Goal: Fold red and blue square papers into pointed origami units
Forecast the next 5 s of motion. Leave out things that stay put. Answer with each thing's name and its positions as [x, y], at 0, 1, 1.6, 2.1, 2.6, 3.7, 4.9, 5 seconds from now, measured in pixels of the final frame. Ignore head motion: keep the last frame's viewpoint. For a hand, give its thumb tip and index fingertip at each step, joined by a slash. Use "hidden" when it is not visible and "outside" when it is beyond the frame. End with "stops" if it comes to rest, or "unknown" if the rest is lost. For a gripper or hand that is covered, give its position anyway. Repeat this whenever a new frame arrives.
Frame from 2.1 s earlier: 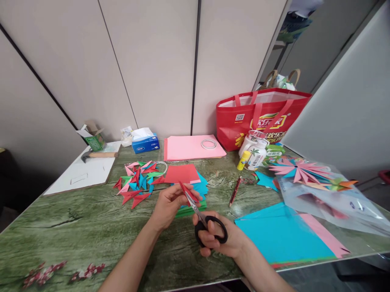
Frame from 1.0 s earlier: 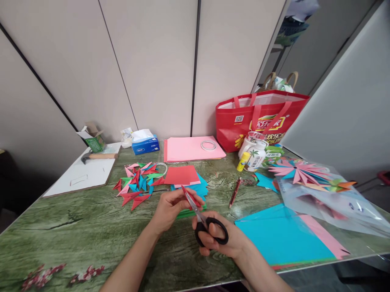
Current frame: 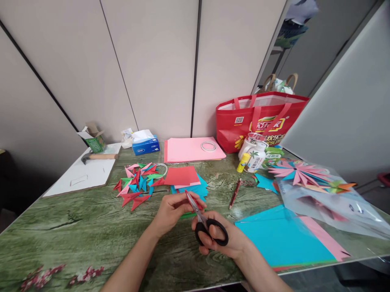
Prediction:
black-handled scissors: [204, 222] [201, 221] [202, 221] [209, 210] [208, 206] hidden [233, 180] [233, 180]
red folded origami unit: [192, 200] [192, 201] [187, 191] [187, 193] [191, 198] [148, 177] [145, 176] [143, 177]
left hand: [195, 206]/[201, 205] [196, 207]/[204, 205] [192, 197]/[194, 185] [187, 195]/[187, 180] [190, 199]/[194, 185] [154, 176]/[153, 174] stops
right hand: [214, 230]/[193, 228] [214, 229]/[194, 227] [212, 234]/[192, 227] [198, 216]/[201, 204] [198, 210]/[201, 201] unknown

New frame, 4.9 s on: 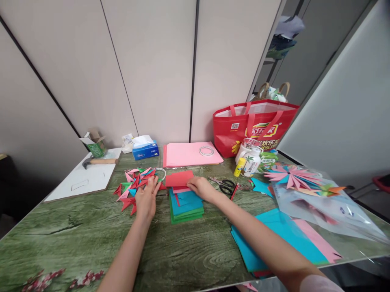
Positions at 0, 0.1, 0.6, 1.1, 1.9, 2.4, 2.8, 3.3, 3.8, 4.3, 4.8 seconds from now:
red square paper: [179, 178] [181, 177] [188, 176] [184, 181] stops
blue square paper: [188, 199] [188, 199] [188, 199] [188, 199] [188, 199] [188, 199] [188, 199] [194, 200] [194, 198] [191, 195] [185, 191]
left hand: [151, 178]/[151, 181] [153, 178]/[150, 180] [172, 186]/[171, 180] [184, 198]/[185, 198] [186, 202]/[189, 199] [186, 203]/[189, 196] [186, 203]/[189, 196] [186, 203]/[189, 197] [186, 203]/[189, 197] [183, 195]/[183, 194] [175, 188]/[173, 185]
right hand: [189, 184]/[188, 187] [191, 181]/[189, 183] [203, 180]/[202, 179] [204, 189]/[195, 191] [203, 198]/[202, 194] [204, 196]/[203, 195] [205, 194]/[205, 196] [205, 199]/[203, 194] [203, 195]/[204, 195] [207, 184]/[206, 183] [199, 197]/[194, 191]

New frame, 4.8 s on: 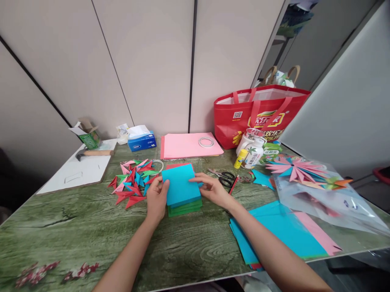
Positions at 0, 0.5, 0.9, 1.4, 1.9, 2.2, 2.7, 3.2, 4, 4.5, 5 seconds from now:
blue square paper: [181, 184] [187, 176] [187, 185] [188, 189] [188, 191] [188, 191] [188, 191] [189, 193] [189, 193] [188, 191] [188, 190]
left hand: [170, 182]/[169, 178] [180, 189]/[180, 177] [181, 188]/[179, 185] [182, 188]/[179, 184] [183, 189]/[180, 185] [182, 189]/[180, 186] [183, 189]/[180, 186] [183, 190]/[181, 187] [186, 194]/[187, 186] stops
right hand: [196, 191]/[191, 184] [195, 186]/[193, 185] [192, 189]/[195, 183] [191, 190]/[191, 180] [191, 190]/[190, 184] [191, 190]/[190, 184] [191, 190]/[192, 184] [191, 190]/[189, 185] [191, 190]/[191, 184] [191, 192]/[193, 178] [189, 195]/[191, 186]

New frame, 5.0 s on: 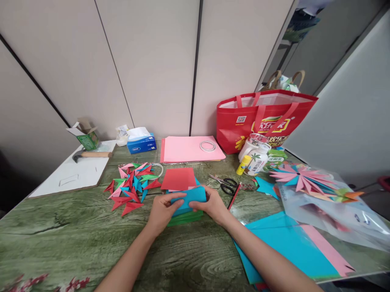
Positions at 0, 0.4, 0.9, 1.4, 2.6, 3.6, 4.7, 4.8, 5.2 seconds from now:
blue square paper: [189, 198] [189, 197] [188, 196] [187, 196] [186, 197] [190, 188] [186, 194] [186, 195] [185, 191]
left hand: [184, 201]/[186, 196] [185, 203]/[186, 195] [184, 202]/[185, 192] [184, 202]/[184, 192] [185, 204]/[185, 191] [181, 197]/[174, 177] [183, 195]/[178, 189] [182, 195]/[177, 188] [180, 192]/[173, 178]
right hand: [189, 204]/[191, 193] [190, 203]/[194, 195] [190, 206]/[193, 192] [191, 204]/[193, 191] [189, 204]/[189, 201] [195, 198]/[196, 192] [199, 188]/[191, 188] [195, 196]/[188, 191] [191, 209]/[187, 191]

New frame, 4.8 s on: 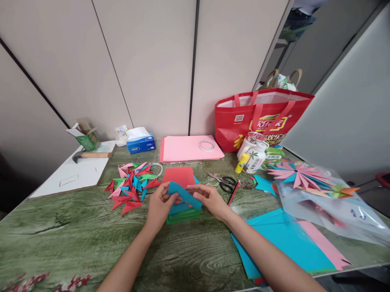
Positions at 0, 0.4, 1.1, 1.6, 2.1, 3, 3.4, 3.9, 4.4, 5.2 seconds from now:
left hand: [181, 194]/[176, 187] [178, 191]/[172, 177] [184, 198]/[184, 189] [178, 194]/[179, 188] [180, 197]/[182, 190] [186, 201]/[183, 193] [186, 201]/[184, 194] [183, 201]/[183, 195] stops
right hand: [194, 194]/[187, 190] [190, 207]/[186, 190] [191, 194]/[193, 197] [197, 189]/[196, 181] [191, 204]/[190, 203] [190, 197]/[190, 189] [189, 197]/[189, 189] [189, 198]/[188, 190] [190, 199]/[191, 190] [192, 194]/[194, 190]

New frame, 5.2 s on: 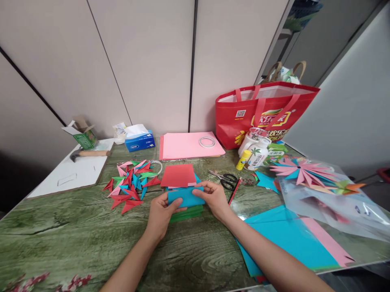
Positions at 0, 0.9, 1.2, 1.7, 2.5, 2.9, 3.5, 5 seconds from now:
right hand: [193, 192]/[195, 188] [193, 193]/[193, 188] [193, 192]/[193, 189] [192, 192]/[194, 191] [186, 205]/[190, 186] [190, 206]/[190, 186] [192, 199]/[194, 183] [190, 199]/[189, 188]

